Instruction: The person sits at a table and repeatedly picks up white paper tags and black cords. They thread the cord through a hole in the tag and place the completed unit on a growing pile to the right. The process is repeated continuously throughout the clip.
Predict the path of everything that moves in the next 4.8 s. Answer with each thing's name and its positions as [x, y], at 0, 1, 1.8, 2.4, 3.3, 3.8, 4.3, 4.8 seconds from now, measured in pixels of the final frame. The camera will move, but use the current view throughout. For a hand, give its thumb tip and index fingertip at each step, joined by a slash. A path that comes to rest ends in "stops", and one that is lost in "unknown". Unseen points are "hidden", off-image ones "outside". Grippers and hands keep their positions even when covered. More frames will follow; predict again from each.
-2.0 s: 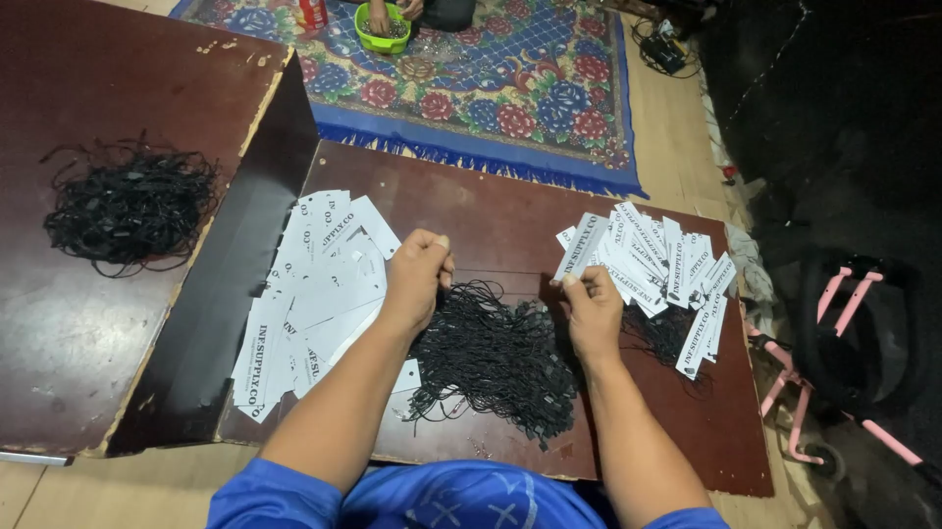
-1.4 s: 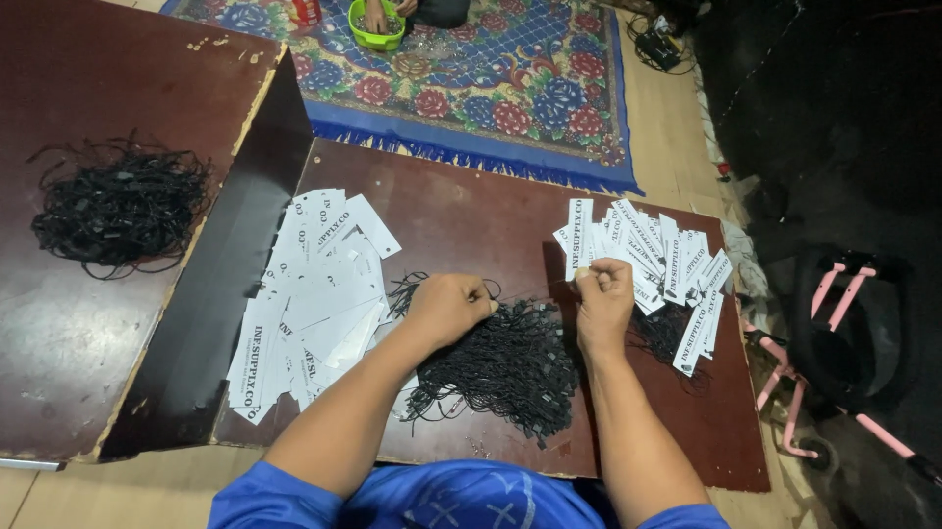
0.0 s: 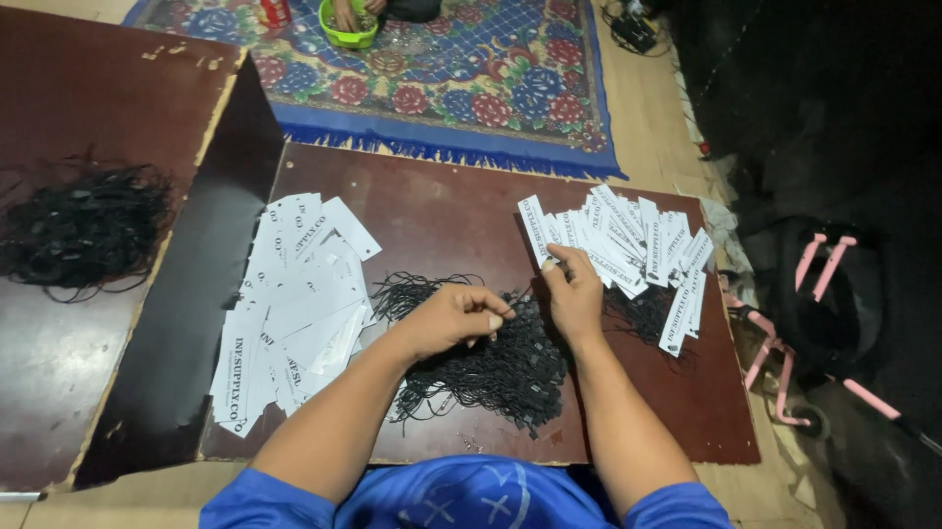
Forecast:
white printed paper tag: [536, 232] [579, 202] [549, 218] [546, 226] stops
left hand: [501, 322]/[511, 313] [489, 293]/[499, 276] [488, 294]/[498, 278] [471, 277]/[478, 264] [374, 246]/[359, 226] [401, 240]/[398, 224] [456, 289]/[452, 284] [460, 295]/[459, 288]
right hand: [548, 265]/[549, 245] [564, 259]/[573, 229] [543, 264]/[553, 241] [543, 265]/[552, 245] [530, 277]/[526, 266] [534, 281]/[525, 273] [519, 289]/[516, 286] [519, 284]/[513, 281]

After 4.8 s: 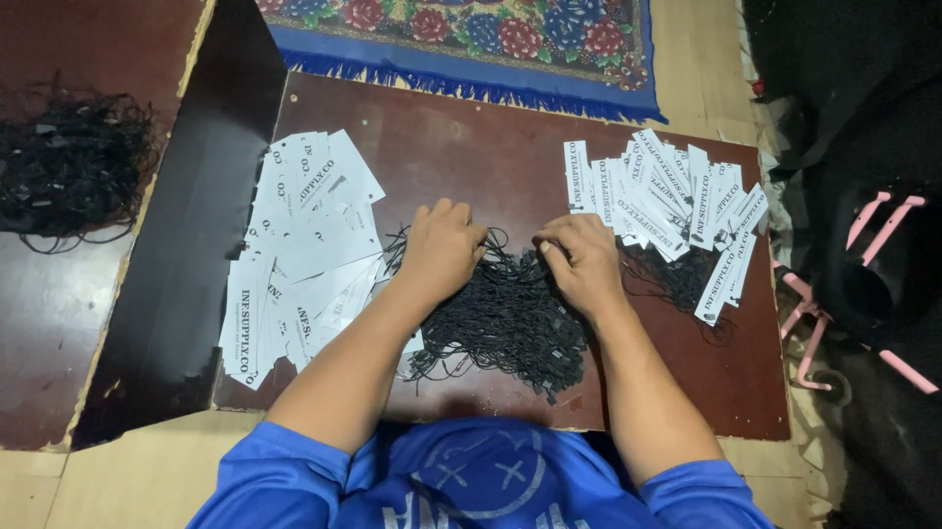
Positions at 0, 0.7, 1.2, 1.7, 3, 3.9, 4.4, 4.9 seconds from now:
left hand: [478, 250]/[477, 242] [474, 238]/[469, 239] [492, 243]/[487, 249] [492, 255]/[490, 256] [494, 255]/[500, 246] [499, 257]/[505, 240] [496, 259]/[504, 237] [492, 241]/[498, 234]
right hand: [543, 241]/[537, 237] [543, 242]/[537, 237] [510, 261]/[508, 255] [502, 258]/[510, 258] [508, 253]/[510, 247] [500, 260]/[501, 250] [506, 255]/[507, 253] [512, 250]/[511, 255]

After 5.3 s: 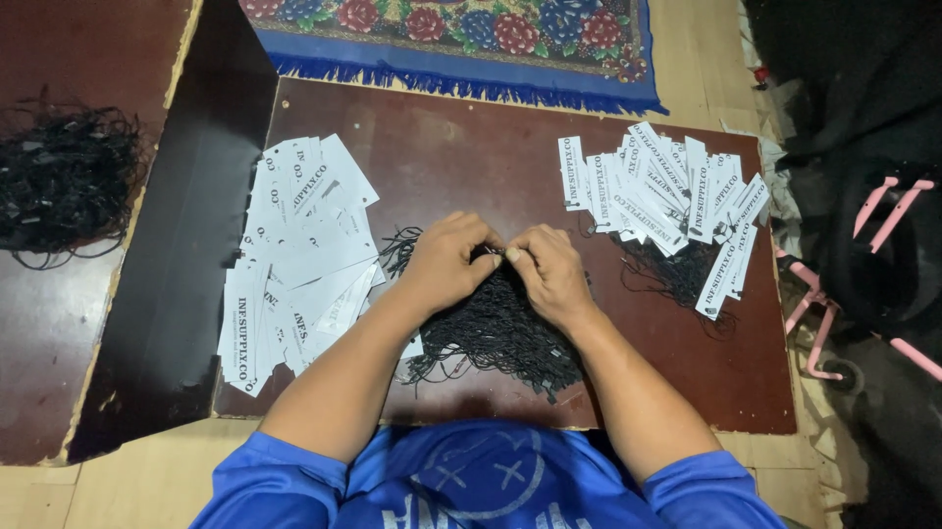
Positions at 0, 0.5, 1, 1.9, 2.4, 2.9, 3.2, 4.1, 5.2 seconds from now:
thin black cord: [503, 251] [504, 252] [506, 253] [503, 246] [508, 245] [499, 219] [507, 247] [509, 241] [509, 239]
left hand: [498, 259]/[498, 249] [500, 258]/[497, 254] [499, 257]/[499, 251] [496, 252]/[494, 255] [503, 256]/[499, 250] [452, 205]/[458, 213] [499, 240]/[503, 241] [506, 241]/[508, 239] [480, 230]/[494, 211]
right hand: [511, 248]/[512, 259] [510, 247]/[511, 258] [510, 247]/[511, 256] [505, 255]/[506, 249] [516, 241]/[519, 243] [540, 235]/[542, 235] [511, 250]/[513, 234] [520, 242]/[517, 250] [524, 239]/[521, 230]

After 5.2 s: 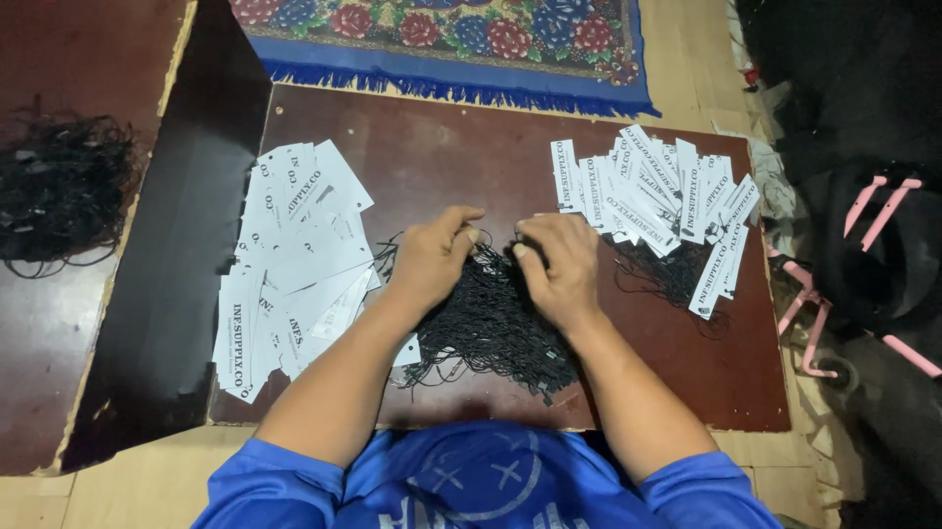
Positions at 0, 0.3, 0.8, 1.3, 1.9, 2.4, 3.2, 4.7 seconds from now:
left hand: [473, 234]/[487, 215] [489, 248]/[504, 212] [498, 260]/[518, 224] [497, 251]/[491, 260] [493, 250]/[490, 258] [492, 246]/[492, 251] [336, 205]/[332, 189] [324, 253]/[309, 244]
right hand: [517, 242]/[514, 233] [494, 266]/[494, 256] [498, 263]/[499, 269] [500, 257]/[502, 263] [505, 254]/[505, 263] [505, 253]/[508, 257] [515, 244]/[518, 252] [513, 247]/[516, 254]

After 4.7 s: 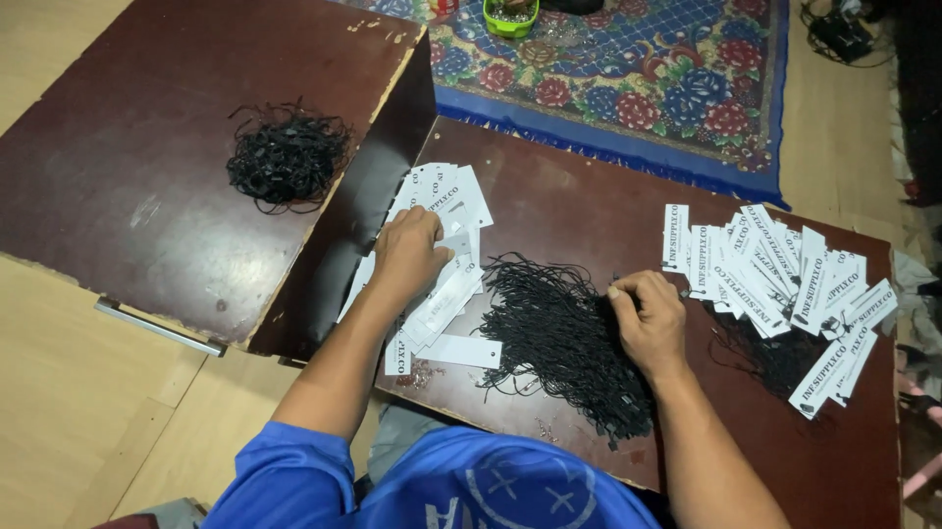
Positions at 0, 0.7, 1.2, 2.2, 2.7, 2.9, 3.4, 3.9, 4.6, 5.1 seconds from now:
white printed paper tag: hidden [518, 205] [577, 232] [584, 273] [600, 296] [598, 299] [596, 293] [594, 290] [597, 299] [595, 318]
left hand: [445, 253]/[436, 242] [514, 216]/[525, 184] [570, 237]/[588, 225] [589, 271]/[587, 259] [604, 292]/[625, 262] [608, 295]/[626, 266] [608, 286]/[618, 263] [605, 282]/[619, 259] [608, 297]/[622, 274] [600, 287]/[604, 289]
right hand: [613, 286]/[614, 294] [611, 285]/[612, 293] [613, 286]/[615, 292] [619, 282]/[616, 288] [630, 277]/[627, 282] [627, 277]/[627, 282] [621, 281]/[621, 286] [622, 282]/[622, 286] [627, 279]/[626, 283] [609, 292]/[611, 297]

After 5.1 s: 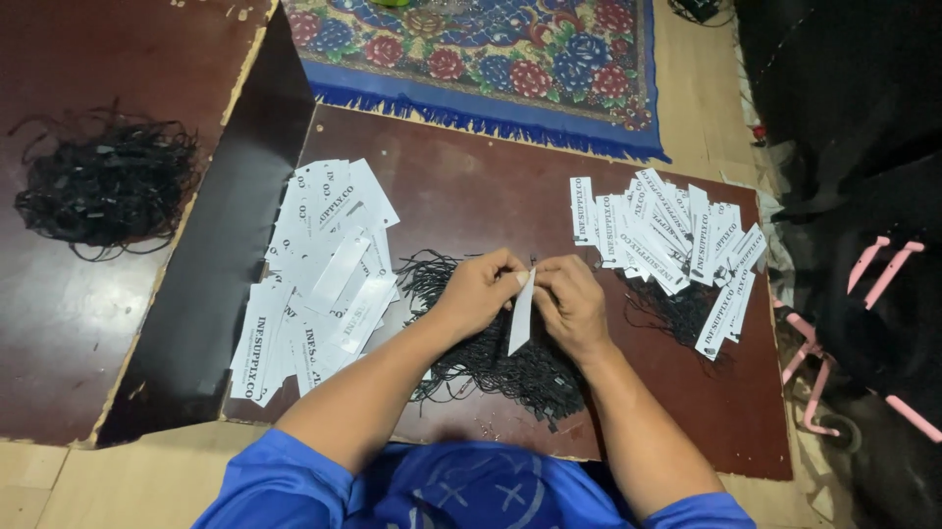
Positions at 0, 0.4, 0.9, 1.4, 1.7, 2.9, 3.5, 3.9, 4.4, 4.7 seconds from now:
white printed paper tag: [521, 310] [522, 307] [527, 306] [565, 268] [572, 264] [583, 255] [584, 251] [583, 250] [588, 250] [590, 247]
thin black cord: [531, 267] [532, 266] [530, 267] [524, 281] [526, 277] [527, 268] [522, 263] [520, 254] [516, 253] [513, 248]
left hand: [521, 277]/[526, 278] [519, 278]/[523, 282] [516, 271]/[518, 282] [520, 273]/[521, 283] [514, 265]/[517, 275] [516, 267]/[520, 258] [515, 267]/[509, 275] [507, 260]/[495, 264] [504, 250]/[499, 259] [492, 240]/[485, 250]
right hand: [531, 282]/[533, 286] [529, 284]/[528, 289] [519, 290]/[525, 283] [536, 289]/[534, 286] [551, 281]/[545, 282] [547, 273]/[550, 277] [550, 270]/[548, 278] stops

